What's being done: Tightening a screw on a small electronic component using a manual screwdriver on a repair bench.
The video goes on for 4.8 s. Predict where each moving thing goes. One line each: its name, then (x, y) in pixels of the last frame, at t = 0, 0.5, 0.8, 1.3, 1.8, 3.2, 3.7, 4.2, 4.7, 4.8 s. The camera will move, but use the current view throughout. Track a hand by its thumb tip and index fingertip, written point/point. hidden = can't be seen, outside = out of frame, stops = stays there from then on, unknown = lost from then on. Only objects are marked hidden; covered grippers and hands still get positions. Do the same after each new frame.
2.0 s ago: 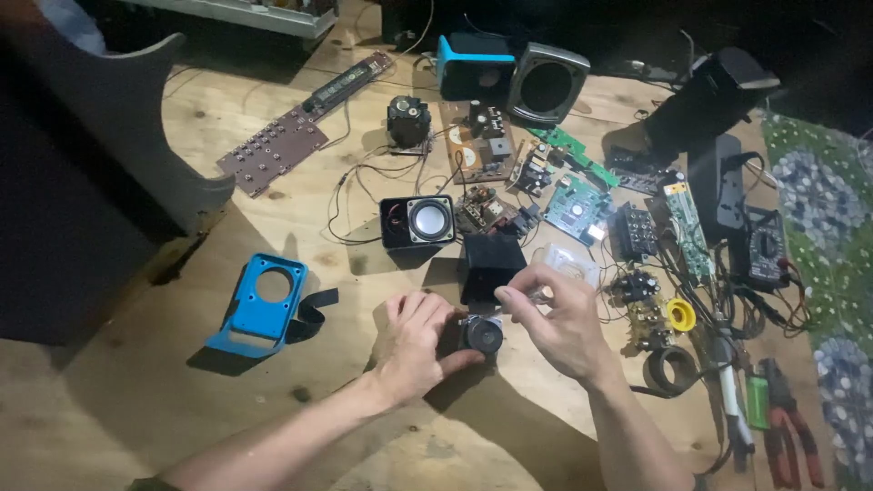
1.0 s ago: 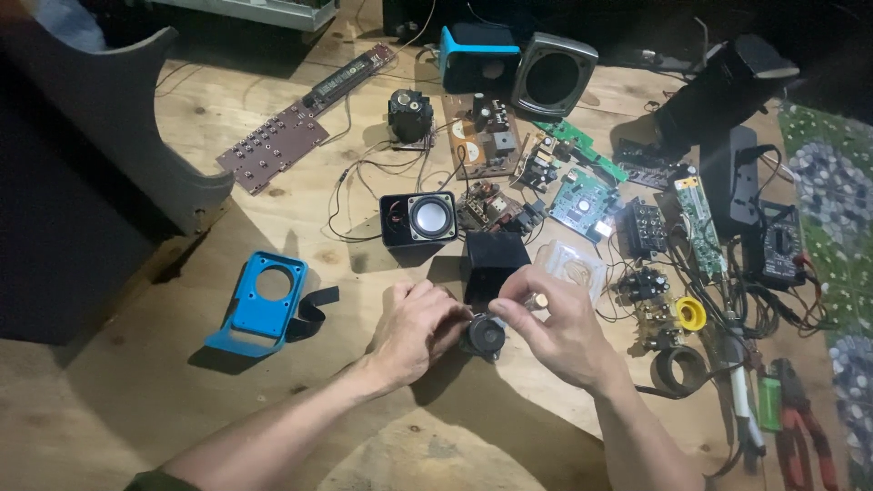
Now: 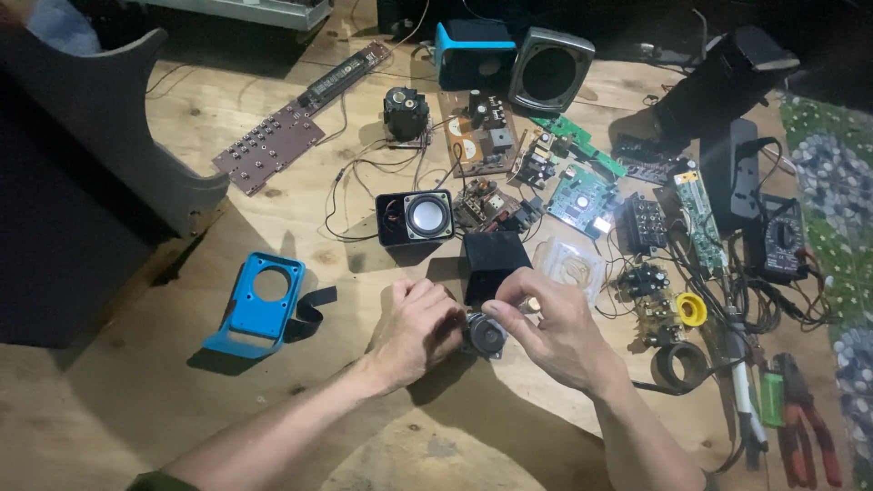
small clear-handled screwdriver: (520, 308) (520, 307) (521, 306) (520, 305) (522, 304) (535, 296) (532, 294) (532, 294) (541, 305) (549, 306)
right hand: (490, 304)/(495, 309) (489, 301)/(496, 309) (490, 299)/(494, 309) (489, 298)/(495, 307) (493, 297)/(499, 305) (503, 293)/(508, 297) (505, 289)/(507, 290) (503, 290)/(502, 291) (514, 304)/(510, 302) (520, 303)/(519, 305)

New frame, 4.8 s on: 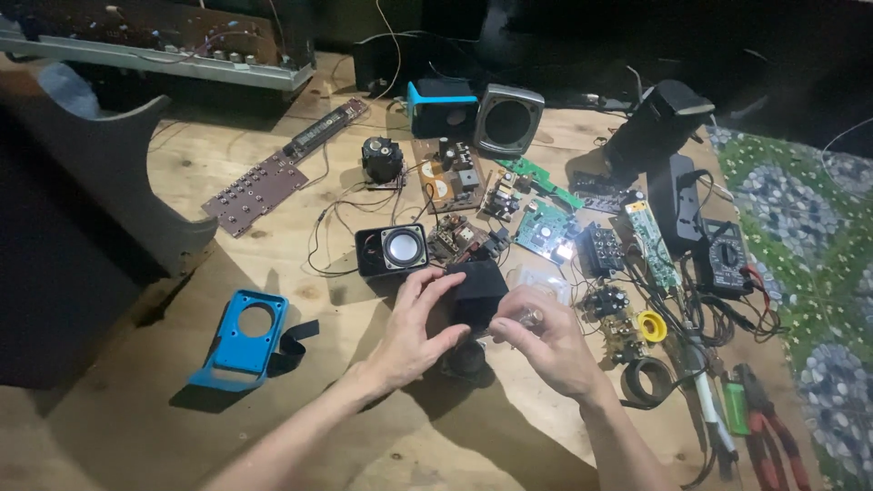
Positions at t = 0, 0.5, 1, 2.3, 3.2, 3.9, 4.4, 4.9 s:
small clear-handled screwdriver: (514, 325) (510, 327) (513, 327) (532, 315) (521, 319) stops
left hand: (466, 328)/(462, 276) (453, 313)/(451, 272) (454, 318)/(446, 269) (446, 319)/(455, 268) (470, 372)/(456, 345) (542, 457)/(530, 460) (489, 451)/(408, 461) unknown
right hand: (488, 323)/(488, 326) (483, 323)/(485, 328) (483, 324)/(484, 322) (503, 312)/(500, 306) (507, 313)/(507, 319) stops

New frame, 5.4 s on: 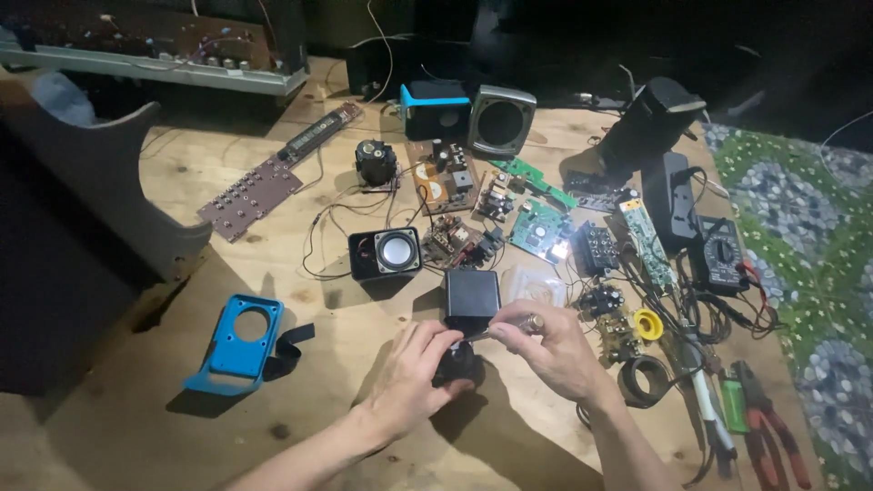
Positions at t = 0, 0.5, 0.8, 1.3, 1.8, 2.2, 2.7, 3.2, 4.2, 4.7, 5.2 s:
small clear-handled screwdriver: (510, 329) (553, 321) (530, 319) (526, 320) (553, 309) (511, 327) (503, 328) (508, 342) (516, 326) (514, 327) (509, 335)
right hand: (493, 327)/(489, 334) (546, 299)/(533, 312) (510, 300)/(502, 297) (501, 305)/(492, 302) (545, 301)/(531, 297) (502, 325)/(494, 324) (488, 325)/(483, 333) (490, 335)/(490, 351) (502, 323)/(498, 333) (501, 321)/(495, 333) (492, 338)/(484, 340)

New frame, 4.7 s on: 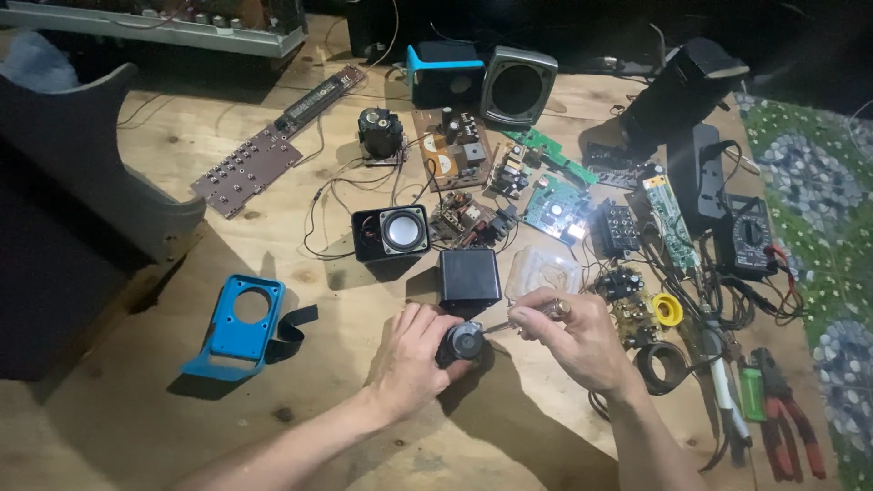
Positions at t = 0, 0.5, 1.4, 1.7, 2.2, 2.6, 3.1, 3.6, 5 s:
small clear-handled screwdriver: (529, 318) (523, 327) (513, 341) (513, 344) (518, 338) (521, 334) (520, 333) (509, 325) (510, 332)
right hand: (515, 312)/(509, 324) (505, 330)/(496, 331) (491, 346)/(488, 344) (492, 351)/(493, 350) (499, 341)/(494, 342) (508, 332)/(500, 336) (501, 338)/(496, 336) (495, 350)/(493, 314) (501, 350)/(499, 329)

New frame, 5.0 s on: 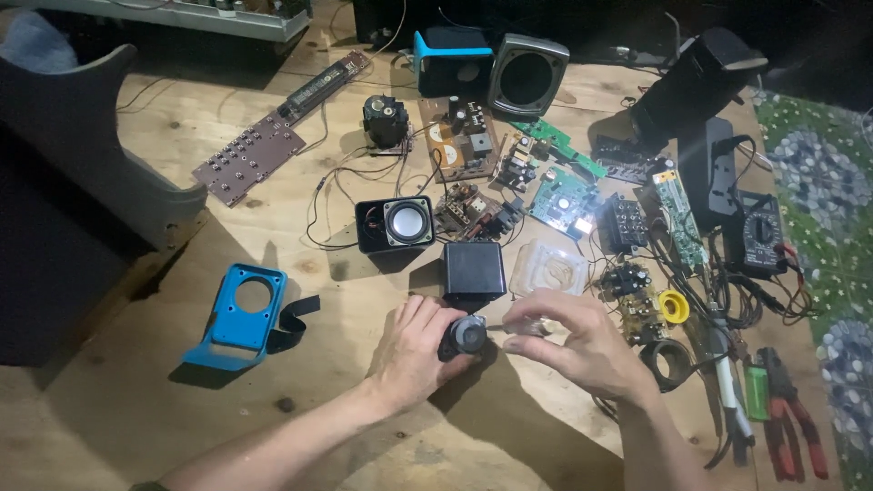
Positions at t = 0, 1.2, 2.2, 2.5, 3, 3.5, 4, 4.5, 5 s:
small clear-handled screwdriver: (516, 327) (524, 313) (506, 328) (499, 313) (507, 316) (506, 318) (507, 311) (519, 327) (554, 341)
right hand: (506, 346)/(504, 325) (507, 323)/(507, 313) (499, 354)/(498, 298) (497, 329)/(495, 315) (504, 347)/(498, 299) (525, 331)/(521, 303) (489, 329)/(485, 305) (491, 327)/(497, 327) (549, 328)/(541, 334)

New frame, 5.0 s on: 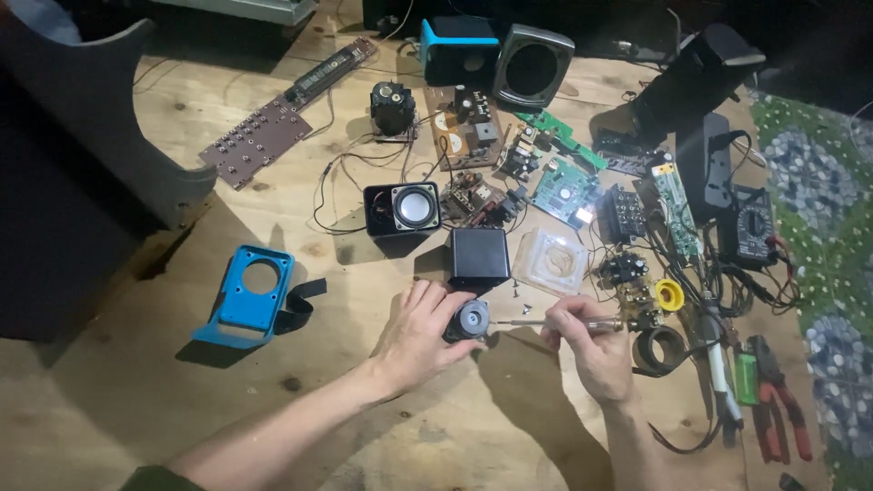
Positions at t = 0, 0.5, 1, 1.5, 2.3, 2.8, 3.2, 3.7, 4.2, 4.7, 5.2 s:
small clear-handled screwdriver: (557, 323) (552, 321) (553, 312) (559, 299) (552, 298) (530, 294) (529, 294) (534, 291) (542, 265) (545, 262) (535, 281)
left hand: (473, 345)/(470, 298) (480, 339)/(479, 300) (478, 308)/(462, 298) (475, 324)/(461, 288) (470, 328)/(477, 289) (453, 325)/(464, 292) (452, 322)/(467, 295) (454, 324)/(467, 293) (462, 329)/(464, 295) (468, 327)/(457, 291) (455, 312)/(444, 298)
right hand: (552, 310)/(543, 317) (551, 309)/(537, 314) (555, 300)/(539, 302) (547, 290)/(540, 289) (536, 300)/(527, 295) (516, 299)/(515, 296) (514, 302)/(511, 298) (517, 298)/(515, 295) (524, 252)/(514, 267) (524, 246)/(520, 264) (546, 267)/(529, 277)

